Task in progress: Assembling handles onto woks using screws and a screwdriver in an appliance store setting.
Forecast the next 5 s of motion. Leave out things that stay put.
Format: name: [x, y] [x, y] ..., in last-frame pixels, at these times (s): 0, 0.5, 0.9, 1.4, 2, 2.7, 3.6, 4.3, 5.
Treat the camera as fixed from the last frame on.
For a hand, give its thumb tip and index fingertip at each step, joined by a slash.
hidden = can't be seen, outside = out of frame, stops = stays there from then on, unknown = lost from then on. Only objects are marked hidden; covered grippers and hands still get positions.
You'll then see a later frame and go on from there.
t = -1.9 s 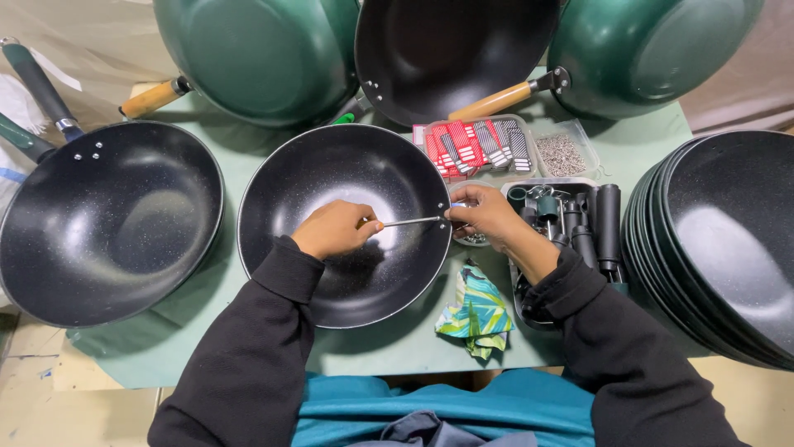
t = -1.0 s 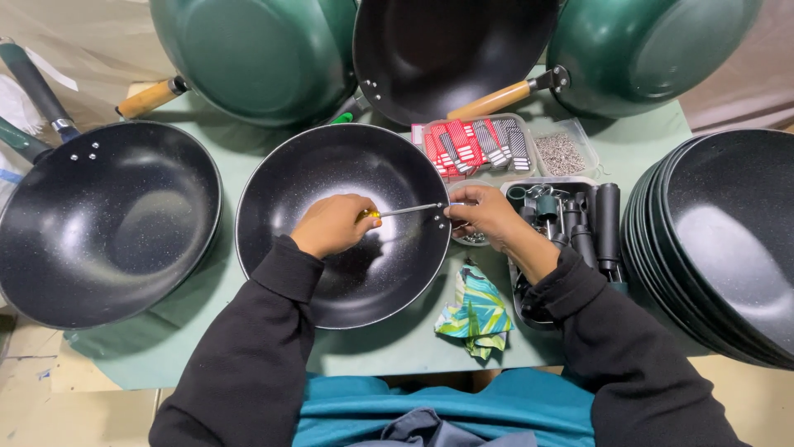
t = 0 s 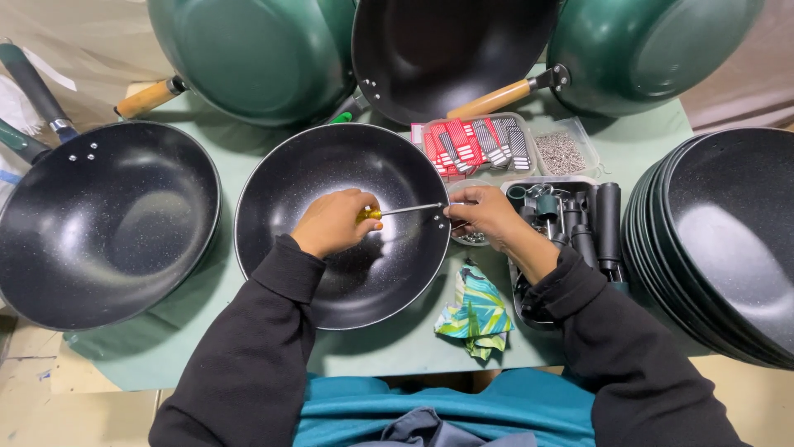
yellow-handled screwdriver: [392, 212] [392, 213] [391, 210] [392, 210] [392, 212] [394, 212] [523, 210] [573, 260] [567, 259]
left hand: [378, 223]/[374, 211] [376, 225]/[370, 213] [371, 223]/[369, 209] [367, 225]/[367, 209] [371, 228]/[367, 212] [372, 226]/[371, 214] [518, 244]/[514, 208] [585, 283]/[569, 255] [577, 289]/[567, 266]
right hand: [446, 213]/[445, 204] [446, 213]/[444, 204] [445, 212]/[445, 203] [445, 212]/[444, 204] [445, 212]/[444, 204] [454, 201]/[449, 202] [527, 205]/[510, 192] [566, 231]/[566, 225] [561, 229]/[565, 217]

